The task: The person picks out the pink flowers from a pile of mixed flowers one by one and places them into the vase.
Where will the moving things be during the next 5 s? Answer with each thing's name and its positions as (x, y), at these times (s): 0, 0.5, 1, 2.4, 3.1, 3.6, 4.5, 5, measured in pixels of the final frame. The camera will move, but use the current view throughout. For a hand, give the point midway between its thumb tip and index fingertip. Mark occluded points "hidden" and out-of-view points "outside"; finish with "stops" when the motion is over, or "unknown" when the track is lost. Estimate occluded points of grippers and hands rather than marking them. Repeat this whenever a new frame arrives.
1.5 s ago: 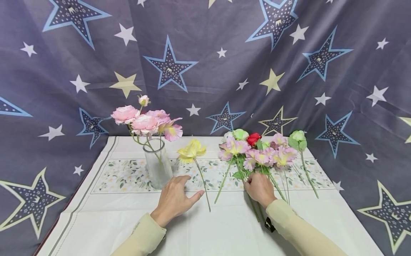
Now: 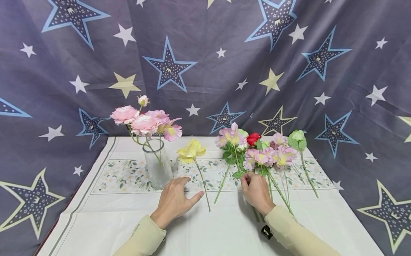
pink and yellow flower: (232, 139) (228, 136) (223, 138) (202, 147) (197, 151) (197, 148) (189, 139) (180, 132)
left hand: (192, 185) (192, 186) (192, 186) (201, 186) (204, 187) (201, 185) (190, 177) (182, 169)
right hand: (237, 178) (232, 179) (227, 183) (209, 194) (205, 198) (206, 195) (217, 187) (219, 187)

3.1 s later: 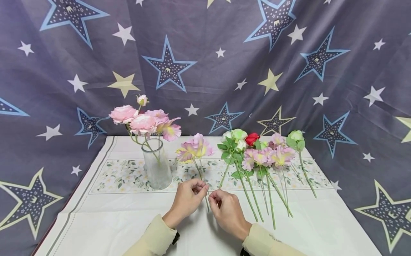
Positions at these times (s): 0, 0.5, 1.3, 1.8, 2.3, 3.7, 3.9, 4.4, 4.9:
pink and yellow flower: (196, 151) (196, 148) (189, 139) (180, 132) (171, 121) (140, 99) (147, 102) (155, 112) (154, 121)
left hand: (203, 187) (200, 185) (190, 176) (181, 168) (171, 156) (149, 133) (150, 138) (152, 147) (152, 152)
right hand: (204, 198) (205, 195) (216, 187) (218, 187) stops

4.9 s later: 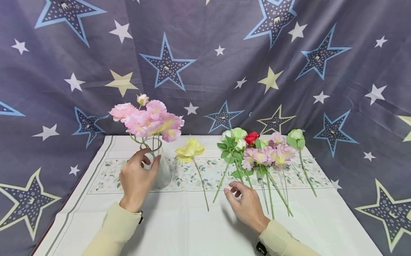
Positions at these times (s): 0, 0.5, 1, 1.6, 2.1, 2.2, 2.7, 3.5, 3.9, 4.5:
left hand: (151, 152) (159, 162) (177, 174) (185, 179) (187, 182) (187, 182) (185, 184) (183, 186) stops
right hand: (221, 186) (223, 184) (224, 183) (228, 182) (230, 182) (231, 182) (238, 181) (256, 180) (257, 184) (259, 189)

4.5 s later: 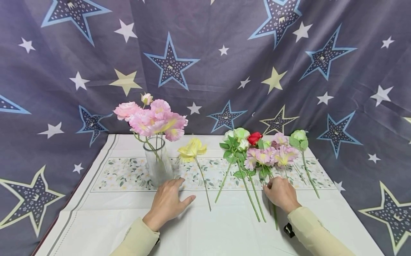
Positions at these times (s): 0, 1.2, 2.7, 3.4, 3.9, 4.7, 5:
pink and yellow flower: (261, 156) (258, 150) (242, 145) (232, 147) (223, 147) (212, 151) (208, 152)
left hand: (185, 186) (186, 190) (188, 189) (190, 189) (192, 189) (199, 184) (204, 182)
right hand: (262, 189) (256, 181) (239, 179) (230, 182) (223, 183) (215, 187) (212, 189)

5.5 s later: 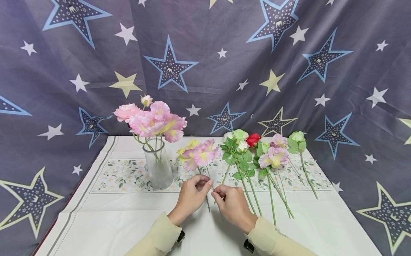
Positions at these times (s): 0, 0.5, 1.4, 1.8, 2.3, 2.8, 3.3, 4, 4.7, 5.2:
pink and yellow flower: (202, 156) (199, 158) (194, 157) (183, 152) (173, 147) (161, 137) (152, 128) (144, 122) (148, 131) (150, 136)
left hand: (206, 180) (206, 182) (196, 177) (185, 168) (173, 158) (162, 150) (152, 144) (145, 140) unknown
right hand: (207, 192) (206, 193) (214, 186) (217, 184) (217, 183) (219, 183) stops

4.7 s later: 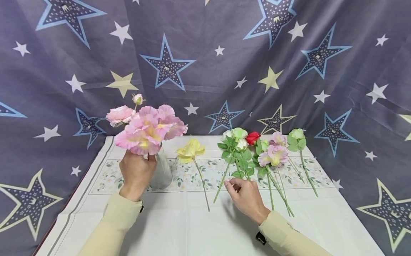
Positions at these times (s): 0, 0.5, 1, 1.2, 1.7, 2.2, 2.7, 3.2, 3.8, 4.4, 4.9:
pink and yellow flower: (145, 131) (147, 136) (144, 145) stops
right hand: (220, 183) (220, 184) (221, 183) (221, 183) (224, 182) (226, 181) (229, 180) (233, 181) (247, 177) (266, 175) (275, 182)

